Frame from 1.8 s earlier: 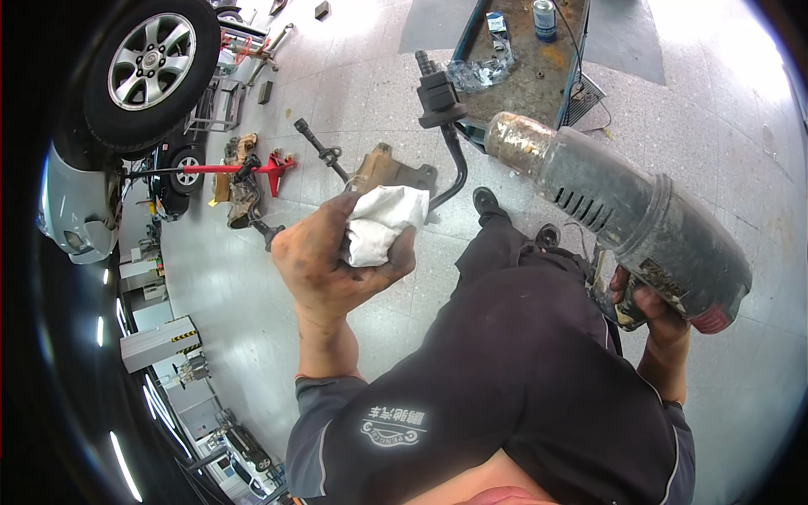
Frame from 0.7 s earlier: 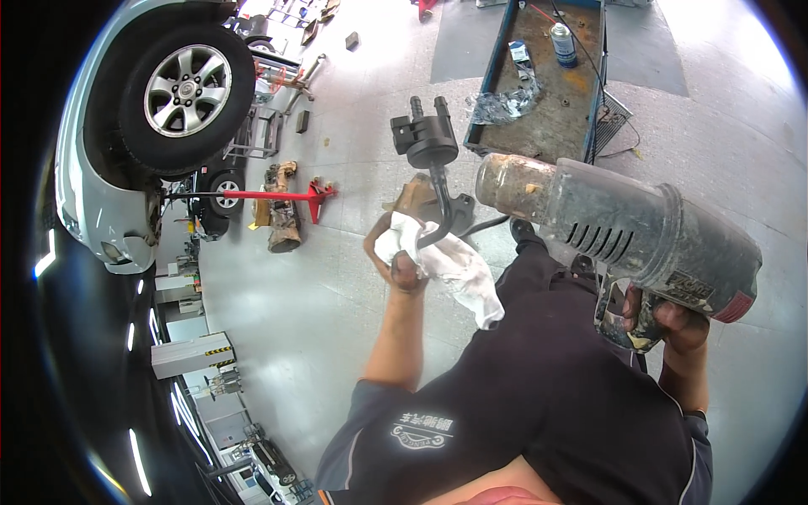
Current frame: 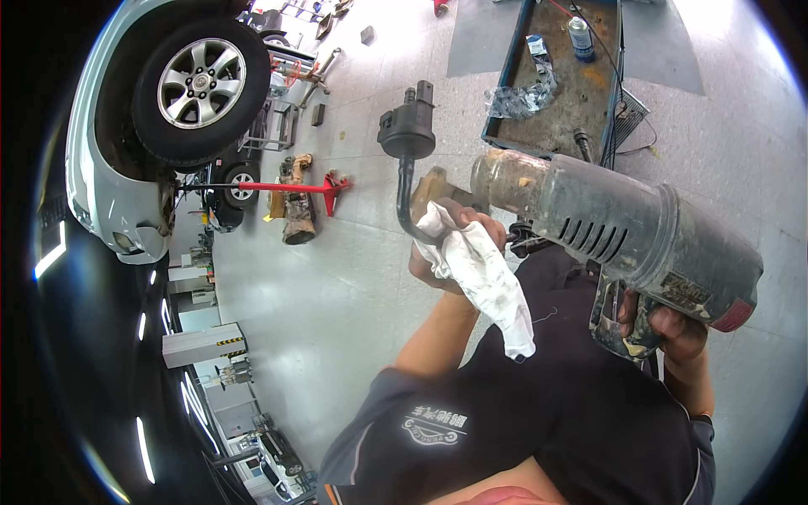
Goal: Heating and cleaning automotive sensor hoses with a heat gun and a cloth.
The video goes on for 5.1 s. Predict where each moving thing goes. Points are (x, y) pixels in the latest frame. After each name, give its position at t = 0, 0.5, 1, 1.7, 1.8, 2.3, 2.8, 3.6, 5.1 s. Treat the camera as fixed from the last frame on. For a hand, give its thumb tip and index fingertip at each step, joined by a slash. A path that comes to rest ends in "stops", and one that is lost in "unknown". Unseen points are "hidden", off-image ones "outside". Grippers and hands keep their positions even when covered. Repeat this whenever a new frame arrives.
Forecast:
gray heat gun: (631, 235) (629, 239) (666, 245) (632, 245) (631, 248) (643, 241) (656, 239) (655, 227) (654, 240)
white cloth: (482, 271) (480, 278) (411, 235) (444, 236) (445, 236) (448, 232) (443, 235) (436, 243) (473, 277)
black hose assembly: (520, 236) (521, 243) (397, 192) (359, 228) (359, 228) (363, 222) (374, 219) (386, 208) (505, 241)
black solenoid valve: (408, 126) (412, 125) (446, 119) (472, 129) (473, 128) (480, 123) (478, 124) (477, 129) (450, 139)
left hand: (418, 238)/(462, 221) (424, 241)/(465, 228) (433, 244)/(394, 211) (460, 244)/(421, 221) (460, 245)/(421, 220) (463, 241)/(426, 217) (461, 242)/(422, 215) (456, 252)/(416, 223) (429, 274)/(428, 230)
right hand: (655, 318)/(631, 277) (656, 323)/(631, 275) (682, 331)/(659, 293) (632, 325)/(646, 287) (632, 321)/(649, 284) (641, 313)/(677, 264) (662, 310)/(682, 265) (665, 297)/(674, 251) (671, 322)/(653, 267)

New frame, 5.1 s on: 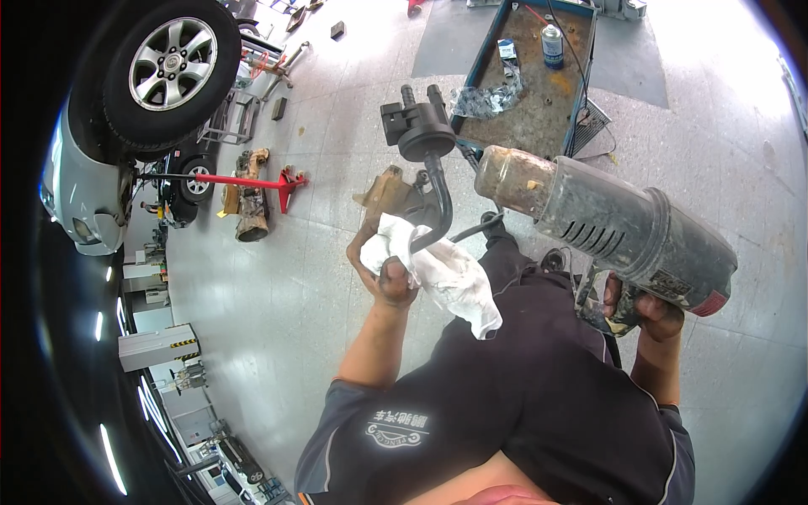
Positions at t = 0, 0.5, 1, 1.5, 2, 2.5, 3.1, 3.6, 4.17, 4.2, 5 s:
gray heat gun: (621, 230) (607, 243) (602, 244) (600, 244) (592, 247) (595, 253) (593, 256) (603, 250) (565, 145) (559, 143) (542, 129)
white cloth: (438, 268) (435, 287) (418, 288) (414, 294) (402, 293) (393, 283) (349, 264) (364, 253) (368, 239) (367, 231) (385, 151)
black hose assembly: (471, 231) (468, 256) (482, 275) (473, 272) (461, 270) (429, 244) (352, 216) (325, 203) (413, 230) (412, 229) (420, 147)
black solenoid valve: (420, 128) (407, 136) (411, 133) (402, 144) (395, 145) (398, 159) (404, 166) (423, 138) (359, 150) (365, 150) (463, 127)
left hand: (394, 263)/(392, 219) (362, 260)/(413, 222) (359, 255)/(425, 233) (359, 261)/(412, 246) (347, 263)/(403, 247) (339, 280)/(375, 240) (363, 276)/(342, 238) (388, 253)/(352, 228) (338, 226)/(333, 207) (346, 222)/(333, 202) (370, 156)/(393, 119)
right hand: (642, 306)/(620, 257) (635, 306)/(616, 278) (650, 311)/(605, 282) (632, 317)/(606, 263) (626, 320)/(610, 255) (617, 335)/(617, 272) (622, 326)/(621, 265) (628, 314)/(629, 255) (576, 151)/(565, 156) (567, 145)/(556, 149) (482, 120)/(477, 56)

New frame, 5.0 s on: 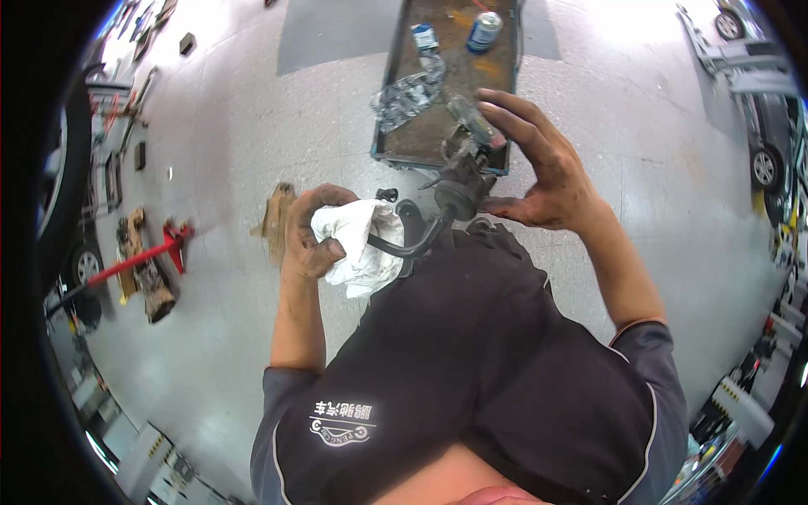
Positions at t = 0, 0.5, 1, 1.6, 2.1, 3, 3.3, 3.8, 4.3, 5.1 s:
white cloth: (360, 242) (445, 184) (504, 241) (490, 266) (486, 277) (489, 301) (474, 290) (417, 249) (319, 247) (290, 186)
black hose assembly: (407, 227) (443, 247) (462, 225) (483, 202) (452, 230) (459, 255) (452, 238) (493, 219) (395, 231) (278, 225)
black solenoid valve: (460, 192) (548, 239) (577, 258) (570, 293) (548, 332) (543, 362) (602, 301) (592, 187) (472, 68) (475, 60)
small blue and white box: (424, 37) (424, 37) (424, 37) (424, 37) (424, 37) (424, 37) (424, 37) (424, 37) (424, 37) (373, 67)
left hand: (347, 259)/(346, 186) (432, 208)/(437, 138) (495, 253)/(499, 198) (483, 277)/(481, 252) (488, 327)/(480, 316) (483, 356)/(481, 352) (477, 345)/(467, 319) (367, 295)/(375, 237) (278, 246)/(271, 228) (301, 156)/(295, 121)
right hand: (484, 183)/(486, 101) (524, 226)/(525, 181) (541, 230)/(537, 198) (541, 260)/(551, 232) (528, 348)/(538, 313) (546, 376)/(557, 344) (583, 320)/(582, 269) (579, 189)/(604, 143) (482, 79)/(483, 63) (401, 88)/(397, 55)

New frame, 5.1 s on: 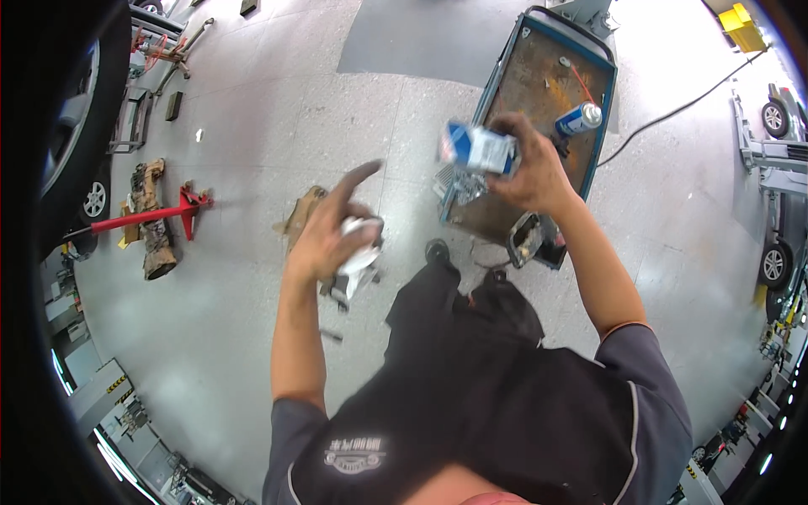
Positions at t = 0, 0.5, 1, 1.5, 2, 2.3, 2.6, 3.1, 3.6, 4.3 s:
white cloth: (359, 252) (403, 302) (422, 298) (516, 303) (506, 298) (481, 308) (471, 275) (487, 283) (506, 314) (463, 162)
black hose assembly: (338, 293) (355, 318) (363, 316) (418, 318) (406, 326) (396, 336) (398, 334) (428, 317) (437, 329) (447, 225)
small blue and white box: (480, 149) (466, 256) (478, 239) (513, 188) stops
clear plastic parts bag: hidden hidden (585, 231) (562, 247) (542, 243) (528, 248) (544, 232) (561, 223) (556, 233) (601, 269)
dark solenoid valve: hidden hidden (584, 241) (559, 255) (545, 250) (537, 263) (538, 251) (552, 243) (537, 252) (593, 279)
left hand: (381, 230)/(373, 172) (434, 262)/(440, 229) (463, 250)/(459, 221) (554, 249)/(538, 233) (530, 241)/(509, 245) (513, 246)/(496, 247) (477, 185)/(472, 198) (490, 231)/(480, 220) (525, 277)/(509, 259) (440, 84)/(455, 107)
right hand: (494, 174)/(500, 134) (512, 255)/(514, 228) (599, 263)/(592, 256) (575, 275)/(561, 273) (580, 261)/(558, 226) (556, 248)/(540, 229) (563, 242)/(550, 231) (570, 239)/(555, 223) (564, 261)/(562, 234) (611, 279)/(603, 261)

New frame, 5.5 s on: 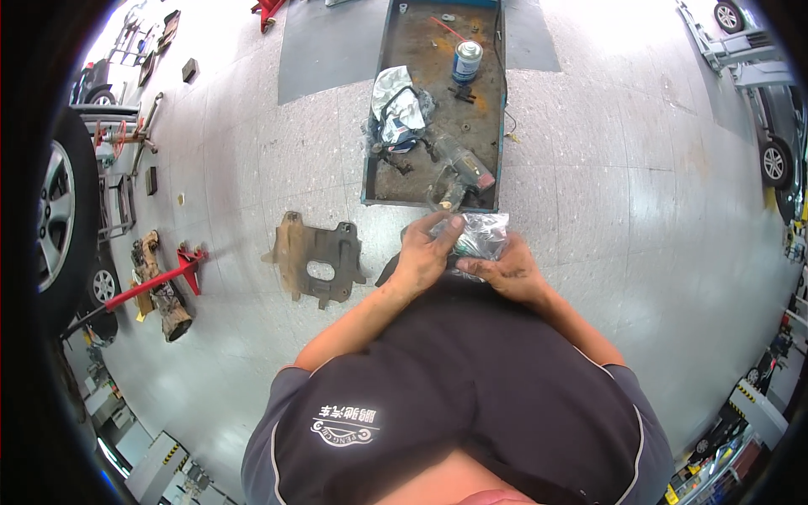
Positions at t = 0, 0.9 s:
clear plastic parts bag: (475, 239) (359, 209)
dark solenoid valve: (470, 250) (522, 293)
left hand: (461, 223)/(458, 224) (320, 192)/(338, 195)
right hand: (462, 264)/(464, 241) (515, 314)/(507, 307)

